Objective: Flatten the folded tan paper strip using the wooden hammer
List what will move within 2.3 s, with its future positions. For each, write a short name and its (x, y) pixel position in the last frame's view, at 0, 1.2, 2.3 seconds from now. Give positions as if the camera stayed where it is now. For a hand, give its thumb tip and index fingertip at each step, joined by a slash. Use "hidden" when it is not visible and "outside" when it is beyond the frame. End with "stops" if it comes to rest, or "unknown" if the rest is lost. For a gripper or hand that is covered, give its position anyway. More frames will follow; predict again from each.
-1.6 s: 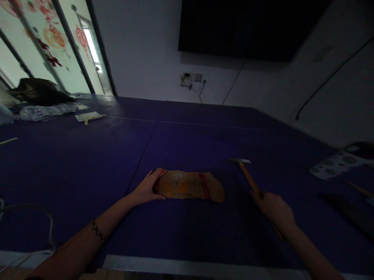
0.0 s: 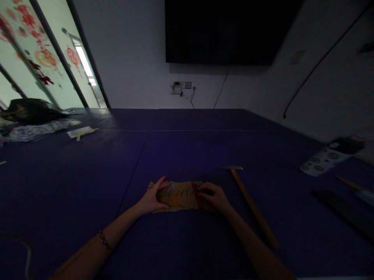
right hand: (200, 194)/(200, 193) (200, 192)/(198, 194) (178, 190)/(175, 194)

